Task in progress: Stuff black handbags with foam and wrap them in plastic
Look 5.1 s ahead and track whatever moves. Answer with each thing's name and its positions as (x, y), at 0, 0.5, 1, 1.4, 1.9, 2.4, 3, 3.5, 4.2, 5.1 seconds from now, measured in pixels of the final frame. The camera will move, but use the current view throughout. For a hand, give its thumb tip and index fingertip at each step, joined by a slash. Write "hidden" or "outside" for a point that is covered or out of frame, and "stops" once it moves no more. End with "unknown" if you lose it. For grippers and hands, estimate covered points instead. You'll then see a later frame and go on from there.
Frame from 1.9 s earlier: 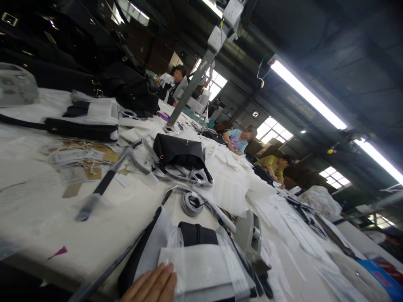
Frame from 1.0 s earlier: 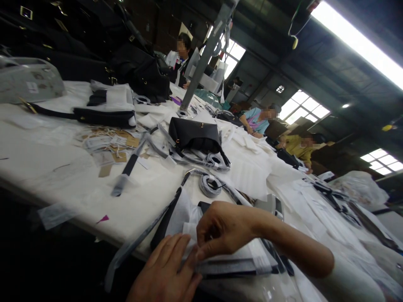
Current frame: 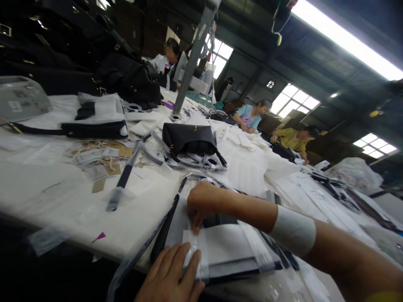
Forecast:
black handbag wrapped in white foam: (215, 237) (217, 242) (215, 242) (217, 247) (212, 249) (220, 219) (222, 247) (233, 233) (296, 262) (310, 275)
left hand: (195, 279)/(198, 253) (195, 280)/(201, 254) (190, 279)/(202, 255) (179, 219)/(172, 215) (198, 233)/(187, 222) (192, 253)/(181, 222) (213, 182)/(199, 195) unknown
right hand: (191, 234)/(197, 214) (194, 226)/(189, 203) (200, 206)/(196, 199) (259, 238)/(261, 217) (253, 233)/(248, 219) (255, 214)/(249, 197) (239, 239)/(244, 214) (243, 239)/(243, 216) (321, 174)/(292, 189) (357, 175)/(332, 166)

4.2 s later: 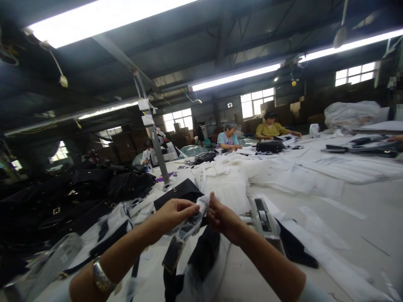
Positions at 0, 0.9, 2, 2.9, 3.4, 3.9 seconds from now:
black handbag wrapped in white foam: (200, 256) (207, 259) (215, 260) (201, 273) (202, 270) (199, 270)
left hand: (201, 205)/(201, 214) (186, 260)/(187, 265) (212, 198)/(210, 199) (190, 217)/(191, 200) (176, 239)/(183, 218) outside/(168, 281)
right hand: (209, 191)/(206, 208) (221, 181)/(214, 182) (226, 211)/(223, 195) (226, 238)/(222, 240) (169, 283)/(164, 286) (191, 285)/(185, 280)

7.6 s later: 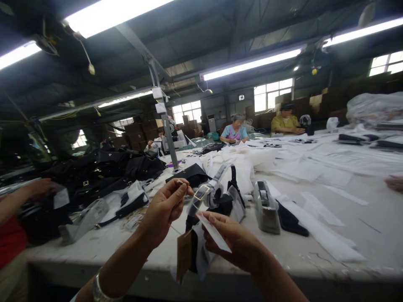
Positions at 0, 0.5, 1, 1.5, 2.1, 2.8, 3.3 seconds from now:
black handbag wrapped in white foam: (214, 211) (214, 211) (214, 211) (214, 211) (204, 220) (207, 222) (207, 222)
paper hang tags on a string: (201, 239) (204, 240) (191, 234) (242, 254) (208, 223) (207, 223) (200, 214)
left hand: (189, 185)/(188, 185) (188, 185)/(188, 182) (196, 188)/(196, 185) (185, 191)/(187, 190) (201, 214)/(204, 210) (174, 202)/(176, 203) (184, 214)/(189, 199)
right hand: (208, 216)/(197, 217) (210, 218)/(207, 223) (208, 223)/(205, 208) (218, 213)/(218, 220) (199, 207)/(200, 216) (211, 229)/(198, 216) (202, 218)/(199, 217)

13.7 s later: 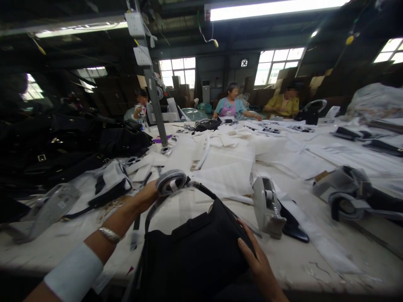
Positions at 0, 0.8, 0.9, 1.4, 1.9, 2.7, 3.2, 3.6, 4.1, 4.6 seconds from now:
black handbag with gold clasp: (198, 256) (192, 242) (192, 238) (183, 220) (202, 236) (197, 229) (202, 234) stops
right hand: (240, 237)/(238, 220) (230, 223)/(229, 203) (226, 218)/(226, 195) (206, 217)/(213, 186) (241, 223)/(245, 215) (229, 227)/(240, 190) (240, 224)/(236, 208) (244, 219)/(237, 208) stops

